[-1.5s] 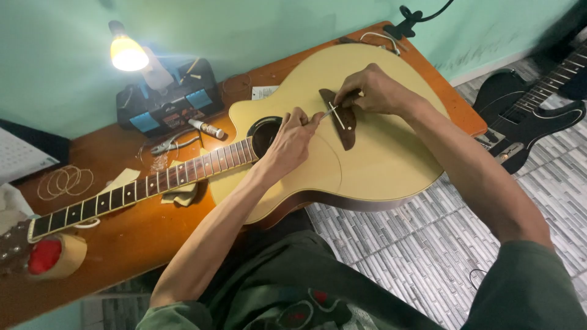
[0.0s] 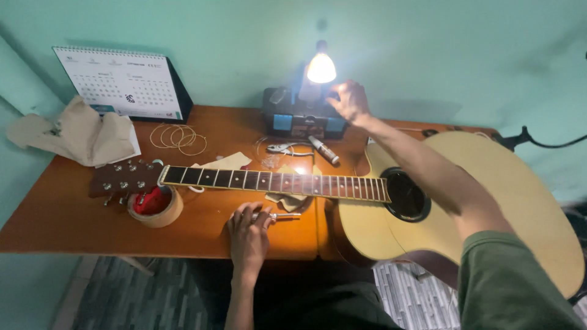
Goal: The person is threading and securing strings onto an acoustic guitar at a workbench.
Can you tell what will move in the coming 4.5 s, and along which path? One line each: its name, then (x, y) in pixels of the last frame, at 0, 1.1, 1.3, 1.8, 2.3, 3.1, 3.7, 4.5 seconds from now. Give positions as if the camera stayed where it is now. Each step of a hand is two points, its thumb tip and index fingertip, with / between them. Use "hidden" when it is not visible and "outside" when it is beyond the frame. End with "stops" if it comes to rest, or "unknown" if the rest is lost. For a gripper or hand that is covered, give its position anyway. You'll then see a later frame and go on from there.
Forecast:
thin guitar string: (396, 238) (396, 238) (455, 237) (457, 163) (385, 224) (352, 215) (345, 278) (336, 288)
left hand: (271, 221)/(272, 210) (278, 229)/(269, 211) (277, 228)/(268, 213) (276, 226)/(268, 212) (280, 245)/(282, 238) (373, 274)/(369, 270) (343, 291)/(344, 299) (335, 297)/(341, 314)
right hand: (325, 99)/(327, 96) (482, 182)/(486, 171) (469, 183)/(470, 176) (523, 151)/(530, 156) (466, 205)/(446, 218) (378, 248)/(378, 243) (339, 275)/(339, 279) (337, 277)/(347, 280)

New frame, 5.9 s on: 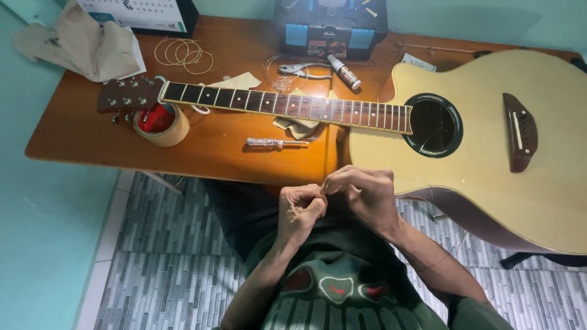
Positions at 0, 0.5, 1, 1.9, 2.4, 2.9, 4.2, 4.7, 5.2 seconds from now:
thin guitar string: (324, 192) (347, 168) (361, 151) (398, 189) (441, 183) (501, 225) (461, 212) (468, 187) (501, 151)
left hand: (327, 201)/(324, 218) (352, 171)/(355, 184) (311, 148)/(320, 137) (411, 201)/(407, 201) (291, 201)/(299, 213) (416, 285)/(483, 267) (401, 199)/(403, 198) (365, 179)/(367, 192) (368, 167)/(378, 184)
right hand: (330, 181)/(321, 192) (346, 161)/(346, 166) (455, 142)/(413, 145) (413, 194)/(384, 187) (540, 194)/(524, 203) outside outside/(553, 268) outside outside/(584, 208)

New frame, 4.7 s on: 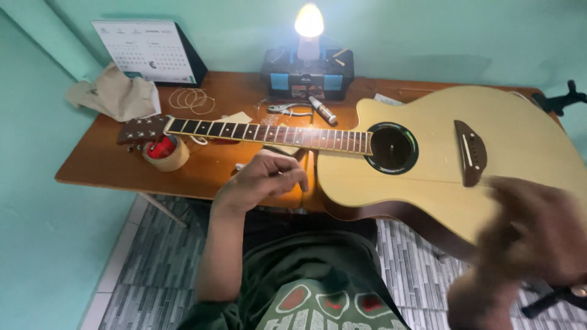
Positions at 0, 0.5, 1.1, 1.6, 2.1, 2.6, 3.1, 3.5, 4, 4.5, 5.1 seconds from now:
thin guitar string: (385, 179) (409, 149) (351, 214) (349, 204) (347, 199) (339, 182) (356, 171) (390, 183) (349, 190) (346, 176) (357, 169)
left hand: (304, 176)/(309, 188) (302, 164)/(310, 176) (339, 204)/(345, 217) (340, 198)/(347, 221) (341, 205)/(348, 215) (263, 152)/(276, 159) (248, 149)/(257, 149) (333, 201)/(342, 207) (336, 180)/(347, 180) (297, 166)/(315, 177) (259, 153)/(270, 157)
right hand: (481, 192)/(489, 184) (529, 240)/(498, 200) (363, 228)/(357, 219) (373, 199)/(354, 199) (370, 195)/(348, 199) (409, 219)/(398, 204) (477, 198)/(464, 197) (459, 163)/(452, 163) (380, 187)/(371, 195) (389, 187)/(378, 165) (459, 185)/(473, 190)

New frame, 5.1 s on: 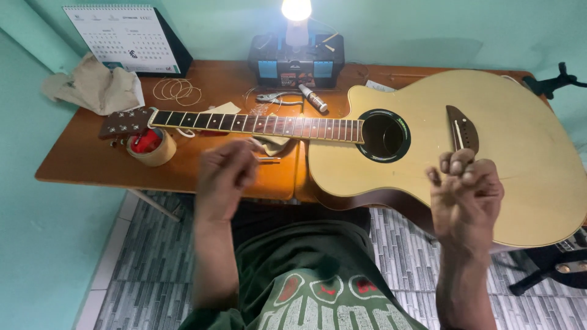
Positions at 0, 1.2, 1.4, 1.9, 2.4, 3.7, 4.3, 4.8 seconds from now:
thin guitar string: (349, 160) (342, 167) (342, 167) (288, 196) (312, 179) (351, 184) (359, 200) (352, 189)
left hand: (247, 147)/(258, 150) (319, 171)/(332, 173) (322, 171)/(335, 174) (193, 142)/(202, 138) (226, 141)/(231, 140) (332, 178)/(343, 182) (363, 224)/(364, 231) (342, 197)/(344, 204)
right hand: (451, 174)/(465, 179) (363, 183)/(354, 190) (371, 182)/(359, 178) (344, 239)/(334, 244) (386, 197)/(383, 193) (374, 175)/(366, 172) (365, 177)/(357, 168) (367, 180)/(361, 153)

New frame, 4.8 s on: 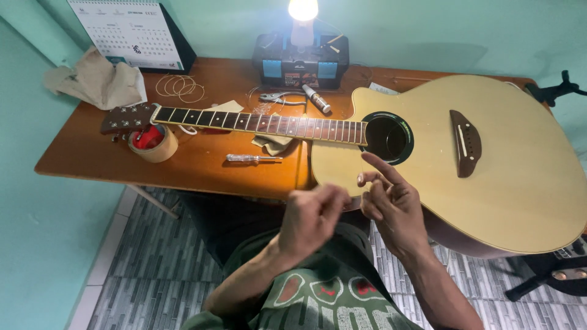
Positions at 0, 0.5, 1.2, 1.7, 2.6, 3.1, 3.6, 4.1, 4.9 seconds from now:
thin guitar string: (356, 191) (320, 179) (346, 184) (345, 203) (343, 195) (328, 183) (337, 190) (346, 199) (333, 183)
left hand: (346, 199)/(347, 206) (244, 149)/(258, 154) (279, 167)/(287, 182) (317, 200)/(315, 226) (335, 191)/(324, 207) (226, 163)/(250, 168) (279, 165)/(295, 183) (324, 181)/(339, 191) (312, 169)/(319, 199)
right hand: (370, 183)/(365, 155) (381, 232)/(379, 173) (415, 211)/(417, 202) (383, 178)/(383, 174) (359, 193)/(355, 168) (398, 178)/(423, 136) (403, 172)/(404, 162) (362, 183)/(356, 180) (384, 170)/(354, 154)

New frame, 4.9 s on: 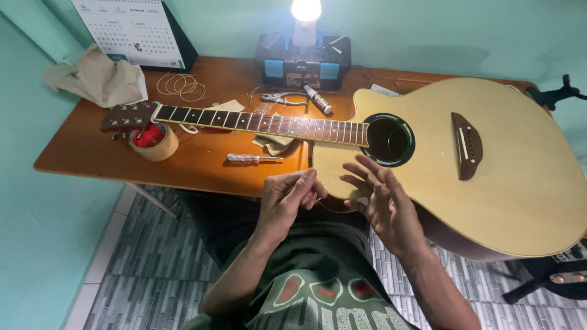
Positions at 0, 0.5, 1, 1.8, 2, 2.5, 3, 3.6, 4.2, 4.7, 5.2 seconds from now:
thin guitar string: (335, 183) (329, 201) (323, 194) (335, 175) (366, 193) (355, 199) (332, 202) (340, 201) (330, 179) (340, 178) (364, 178)
left hand: (314, 169)/(321, 200) (310, 172)/(319, 200) (284, 163)/(296, 181) (294, 173)/(307, 167) (307, 182)/(320, 178) (322, 193)/(336, 201) (322, 185)/(334, 183) (336, 200)/(328, 213) (285, 162)/(307, 193) (273, 161)/(290, 181) (283, 170)/(305, 163)
right hand: (386, 171)/(357, 155) (389, 189)/(394, 180) (378, 228)/(365, 230) (480, 204)/(471, 202) (421, 191)/(431, 187) (383, 174)/(389, 160) (349, 195)/(342, 208) (347, 204)/(339, 216) (367, 211)/(359, 171) (421, 203)/(430, 194) (419, 172)/(416, 170)

